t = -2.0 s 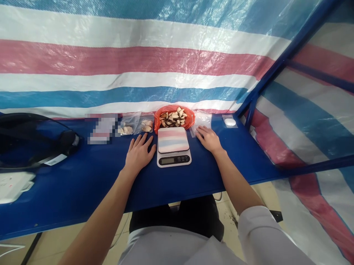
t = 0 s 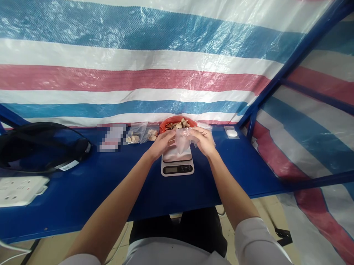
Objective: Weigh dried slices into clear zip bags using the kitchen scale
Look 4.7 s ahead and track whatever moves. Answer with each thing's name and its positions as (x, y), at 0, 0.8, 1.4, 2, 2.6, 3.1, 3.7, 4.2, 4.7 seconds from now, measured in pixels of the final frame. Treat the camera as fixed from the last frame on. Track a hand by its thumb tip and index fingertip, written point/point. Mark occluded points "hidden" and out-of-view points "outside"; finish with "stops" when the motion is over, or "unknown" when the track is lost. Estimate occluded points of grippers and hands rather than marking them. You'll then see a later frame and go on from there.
clear zip bag: (183, 141) (171, 142) (168, 141) (166, 142) (163, 143) (164, 143) (171, 139) stops
left hand: (177, 131)/(182, 131) (167, 131)/(167, 128) (164, 129)/(164, 129) (165, 123)/(160, 132) (169, 126)/(166, 132) (170, 128)/(165, 135) (176, 133)/(171, 122) (177, 137)/(171, 121) (178, 137)/(172, 123)
right hand: (189, 130)/(185, 131) (180, 125)/(176, 123) (171, 126)/(170, 127) (173, 126)/(172, 130) (168, 129)/(170, 133) (171, 130)/(171, 135) (176, 127)/(178, 132) (174, 127)/(176, 132) unknown

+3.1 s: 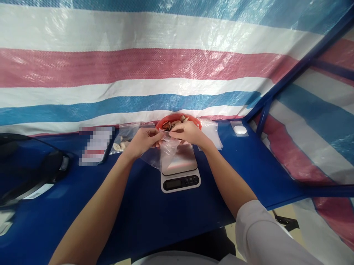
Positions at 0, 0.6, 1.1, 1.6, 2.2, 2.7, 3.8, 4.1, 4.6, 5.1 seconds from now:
clear zip bag: (162, 153) (171, 145) (171, 145) (170, 145) (169, 141) (151, 139) (151, 140) (152, 141) (153, 142) (158, 144)
pinch of dried slices: hidden hidden hidden hidden hidden hidden hidden hidden (175, 123) (164, 129)
left hand: (169, 133)/(163, 142) (177, 138)/(169, 122) (177, 141)/(169, 121) (179, 142)/(171, 124) (178, 141)/(171, 123) (162, 129)/(155, 120) (162, 130)/(158, 121) (162, 130)/(159, 122) (164, 132)/(160, 121) (173, 138)/(170, 122)
right hand: (169, 134)/(170, 140) (176, 130)/(179, 136) (174, 131)/(177, 136) unknown

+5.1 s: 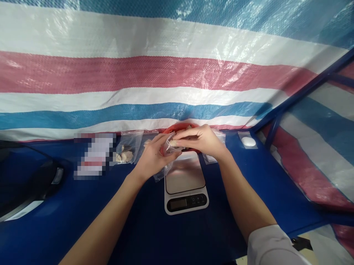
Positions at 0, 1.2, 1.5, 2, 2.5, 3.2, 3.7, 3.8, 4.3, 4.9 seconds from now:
clear zip bag: (165, 158) (155, 155) (152, 156) (155, 156) (156, 157) (159, 156) (163, 156) stops
pinch of dried slices: (173, 143) (156, 165) (152, 164) (154, 164) (156, 164) (157, 165) hidden hidden hidden hidden
pinch of dried slices: hidden hidden hidden hidden hidden (184, 132) (170, 142) stops
left hand: (181, 152)/(178, 134) (168, 145)/(163, 131) (164, 145)/(160, 131) (167, 146)/(164, 133) (168, 147)/(165, 134) (172, 149)/(169, 133) (177, 152)/(177, 136) (177, 152)/(176, 134) stops
right hand: (176, 145)/(173, 141) (180, 140)/(175, 140) (169, 144)/(168, 142) (173, 142)/(172, 142) (177, 138)/(175, 138) (184, 131)/(181, 130) (174, 142)/(170, 147) (173, 144)/(168, 147) (176, 138)/(171, 139) (171, 144)/(169, 147)

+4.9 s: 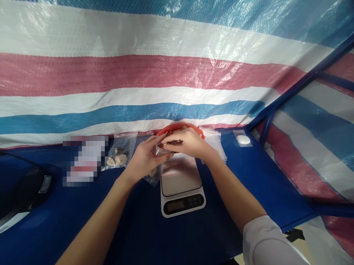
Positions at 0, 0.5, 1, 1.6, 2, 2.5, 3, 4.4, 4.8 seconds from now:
pinch of dried slices: hidden hidden hidden hidden hidden hidden (167, 136) (167, 145) (163, 147)
left hand: (173, 154)/(170, 133) (172, 156)/(169, 134) (173, 155)/(171, 134) (170, 150)/(164, 134) (164, 147)/(157, 133) (162, 147)/(155, 133) (164, 147)/(157, 133) (176, 154)/(171, 133) (176, 155)/(171, 133)
right hand: (166, 146)/(164, 149) (174, 138)/(171, 139) (164, 146)/(160, 146) (167, 145)/(162, 140) (179, 137)/(173, 136) (170, 139)/(162, 140) (170, 137)/(166, 134) (170, 150)/(164, 145) (166, 149)/(160, 146)

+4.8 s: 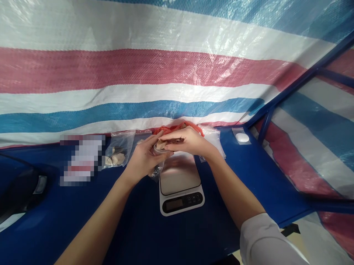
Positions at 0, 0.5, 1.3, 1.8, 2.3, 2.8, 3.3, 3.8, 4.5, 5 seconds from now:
clear zip bag: (158, 158) (157, 159) (155, 159) (154, 163) (154, 161) (180, 163) (182, 166) (179, 164) stops
left hand: (175, 153)/(169, 132) (174, 152)/(165, 128) (168, 155)/(161, 129) (155, 148)/(156, 148) (148, 149)/(148, 149) (173, 175)/(172, 160) (174, 175)/(175, 159) (150, 178)/(152, 165) (152, 183)/(153, 170) (175, 150)/(181, 145)
right hand: (164, 148)/(158, 145) (163, 146)/(157, 142) (161, 146)/(156, 150) (163, 155)/(157, 158) (164, 159)/(162, 159) (196, 160)/(194, 157) (201, 168)/(199, 162) (211, 161)/(207, 155) (205, 167)/(201, 157) (196, 143)/(188, 139)

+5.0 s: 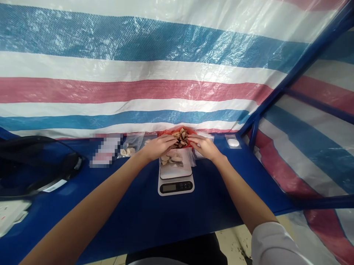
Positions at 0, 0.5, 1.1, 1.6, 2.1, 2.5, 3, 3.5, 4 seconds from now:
right hand: (190, 143)/(184, 139) (186, 140)/(180, 138) (184, 140)/(178, 139) (198, 153)/(193, 149) (197, 164)/(193, 157) unknown

